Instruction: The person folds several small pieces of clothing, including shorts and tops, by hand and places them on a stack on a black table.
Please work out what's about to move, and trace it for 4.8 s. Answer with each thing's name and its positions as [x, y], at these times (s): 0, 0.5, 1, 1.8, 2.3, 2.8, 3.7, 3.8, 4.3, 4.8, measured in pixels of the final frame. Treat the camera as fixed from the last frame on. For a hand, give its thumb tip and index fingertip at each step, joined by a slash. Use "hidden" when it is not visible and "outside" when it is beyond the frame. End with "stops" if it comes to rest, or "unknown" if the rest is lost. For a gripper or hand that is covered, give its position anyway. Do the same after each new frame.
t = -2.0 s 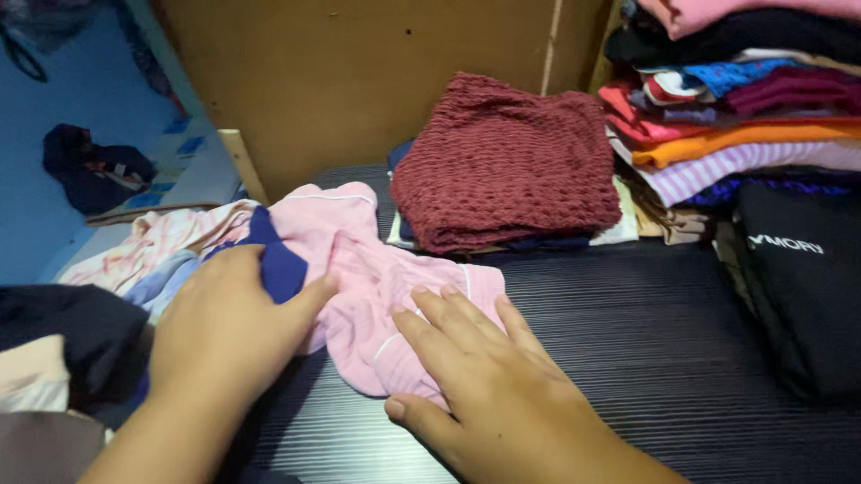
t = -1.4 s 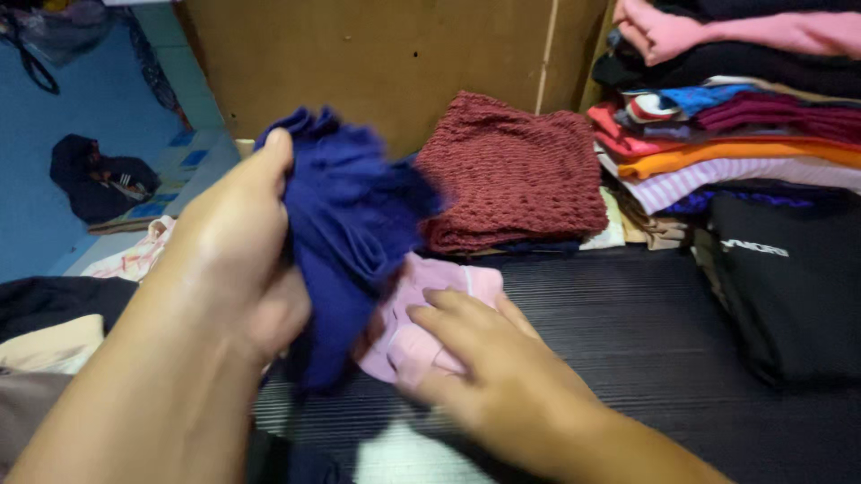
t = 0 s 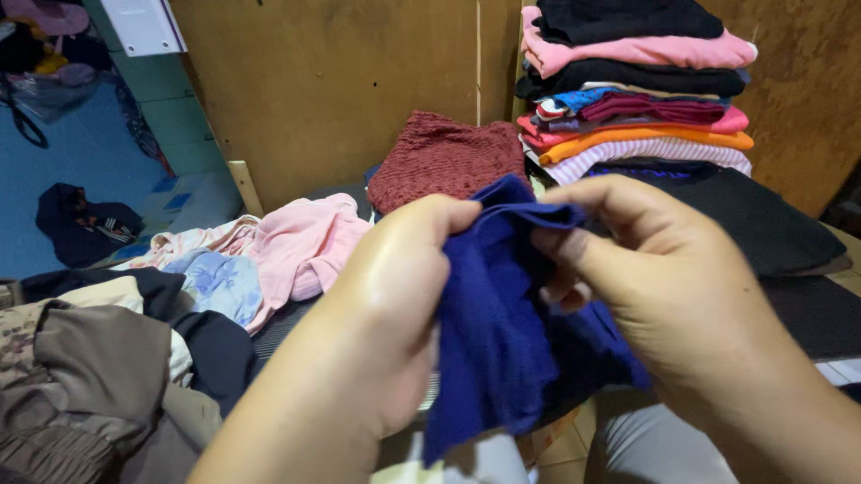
navy blue shorts: [504, 323] [560, 299] [466, 207] [493, 287] [473, 337] [474, 281] [533, 361] [527, 368] [506, 283] [469, 290]
left hand: [477, 213]/[537, 234] [512, 217]/[474, 204] [269, 150]/[314, 161] [212, 94]/[310, 119] [415, 138]/[487, 133] [433, 156]/[499, 166] [502, 169]/[571, 164] [484, 188]/[542, 190] [379, 106]/[503, 123] [344, 102]/[448, 114]
right hand: [544, 228]/[528, 213] [578, 231]/[578, 228] [699, 147]/[678, 131] [757, 155]/[706, 69] [511, 273]/[456, 129] [493, 315]/[486, 73] [518, 234]/[506, 187] [523, 233]/[499, 190] [619, 210]/[530, 231] [637, 176]/[577, 202]

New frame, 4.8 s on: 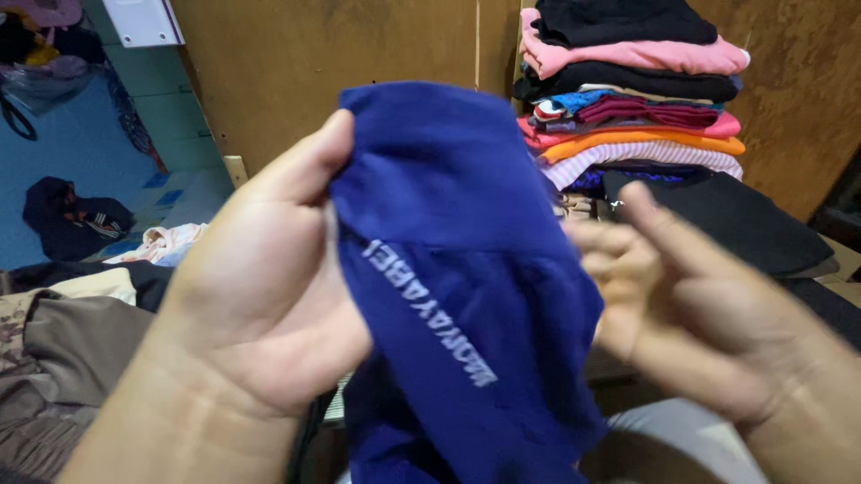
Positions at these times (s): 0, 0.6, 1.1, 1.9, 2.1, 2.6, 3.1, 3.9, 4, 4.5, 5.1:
navy blue shorts: [464, 302] [515, 302] [421, 265] [479, 320] [441, 305] [439, 321] [423, 320] [492, 332] [526, 338] [441, 309] [444, 306]
left hand: [346, 114]/[448, 130] [534, 105]/[513, 148] outside/[406, 59] [313, 269]/[324, 273] [290, 298]/[293, 278] [303, 318]/[299, 282] [317, 340]/[324, 289] [362, 265]/[348, 226] [450, 281]/[442, 284] [568, 290]/[544, 276] [581, 282]/[541, 238]
right hand: [629, 195]/[570, 219] [583, 150]/[576, 133] [522, 299]/[479, 255] [624, 199]/[637, 173] [476, 289]/[486, 256] [462, 347]/[480, 278] [444, 341]/[455, 276] [550, 220]/[543, 208] [557, 235]/[538, 217] [570, 228]/[566, 208] [594, 248]/[588, 237]

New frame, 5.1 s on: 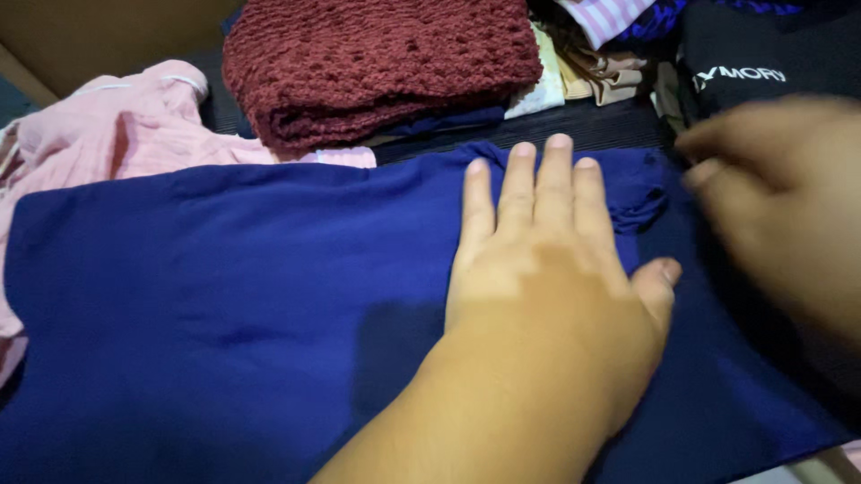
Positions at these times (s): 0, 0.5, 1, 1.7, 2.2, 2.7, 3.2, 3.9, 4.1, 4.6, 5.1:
navy blue shorts: [397, 296] [404, 295] [371, 283] [279, 343] [334, 335] [336, 357] [566, 197] [804, 132] [816, 154] outside outside
folded black clothes with white lettering: [780, 67] [780, 67] [780, 67] [780, 67] [780, 67] [780, 67] [780, 67] [780, 67] [828, 238] outside [778, 138]
left hand: [667, 258]/[581, 154] [707, 265]/[606, 138] [551, 16]/outside [64, 254]/[192, 234] [118, 239]/[125, 280] [213, 310]/[189, 339] [486, 247]/[482, 147] [678, 32]/[649, 94] [823, 68]/[723, 136] outside outside
right hand: [689, 167]/[674, 140] [639, 178]/[651, 176] outside [431, 172]/[410, 138] [404, 159]/[411, 108] [380, 207]/[397, 171] [625, 44]/[563, 40] outside outside outside outside

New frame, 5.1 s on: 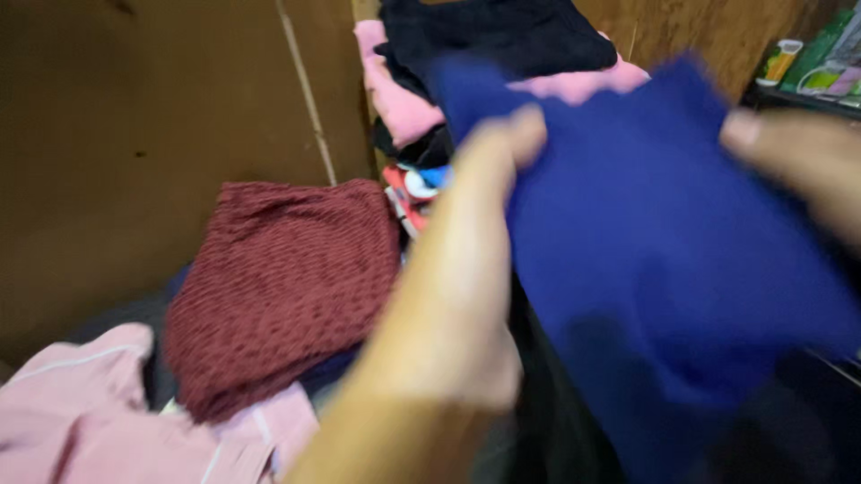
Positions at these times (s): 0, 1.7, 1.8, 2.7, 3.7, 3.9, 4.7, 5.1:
navy blue shorts: [639, 249] outside outside hidden hidden hidden hidden hidden
pink shorts with white piping: [121, 437] [121, 437] [121, 437] [121, 437] [127, 448] [102, 459] [325, 398] [313, 473]
left hand: [518, 123]/[576, 125] outside [481, 1]/[472, 3] [419, 97]/[392, 62] [112, 412]/[40, 436] [54, 449]/[12, 465] [234, 433]/[232, 413] outside/[224, 450]
right hand: [733, 136]/[705, 166] [475, 65]/[464, 28] [475, 60]/[453, 28] [491, 86]/[482, 64] [399, 361]/[397, 359] [397, 364]/[392, 361] [467, 318]/[464, 281] [493, 341]/[546, 293]

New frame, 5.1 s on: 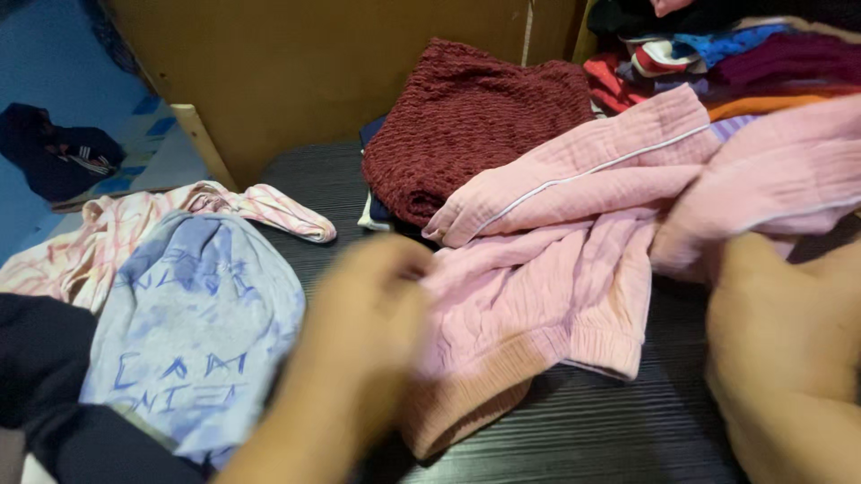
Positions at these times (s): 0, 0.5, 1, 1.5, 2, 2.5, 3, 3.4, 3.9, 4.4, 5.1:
pink shorts with white piping: [592, 249] [682, 242] [675, 267] [549, 259] [550, 210] outside hidden hidden hidden hidden [660, 210]
left hand: [411, 292]/[418, 265] [634, 447]/[534, 277] [353, 183]/[331, 154] outside/[127, 47] unknown
right hand: [723, 232]/[818, 190] [613, 293]/[597, 280] [613, 389]/[612, 347] outside outside outside/[792, 328] unknown

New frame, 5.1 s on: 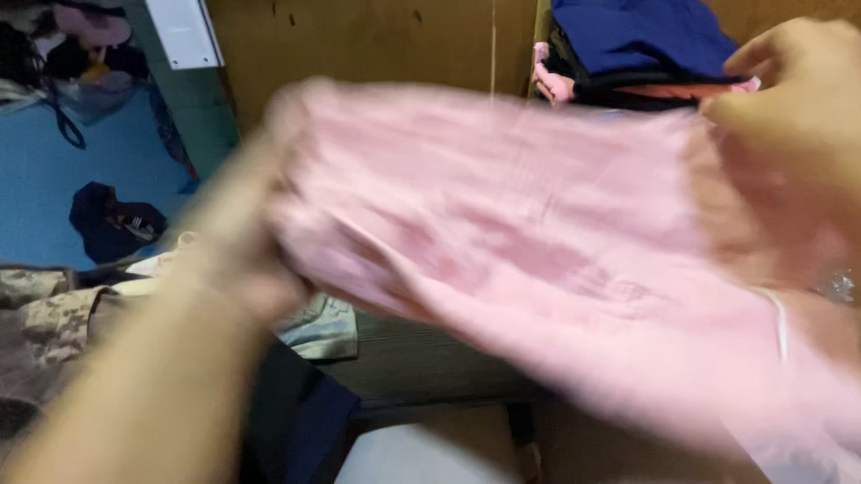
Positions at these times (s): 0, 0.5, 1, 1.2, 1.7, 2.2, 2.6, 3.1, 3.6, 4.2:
pink shorts with white piping: [552, 242] [548, 334] [575, 362] [547, 347] [545, 354] [555, 369] [536, 356] [569, 303] [560, 303] [546, 351]
left hand: [291, 113]/[345, 142] [361, 314]/[356, 286] [448, 283]/[434, 287] [404, 255]/[414, 241] [371, 317]/[309, 323] [378, 324]/[355, 308] [359, 276]/[333, 266] [333, 265]/[356, 212] [329, 226]/[327, 193] [360, 261]/[325, 238]
right hand: [727, 105]/[739, 100] [569, 318]/[583, 269] [646, 215]/[648, 244] [643, 264]/[638, 283] [668, 190]/[659, 197] [681, 217]/[669, 238] [697, 212]/[696, 210] [744, 133]/[750, 88] [790, 153]/[766, 119] [708, 182]/[692, 180]

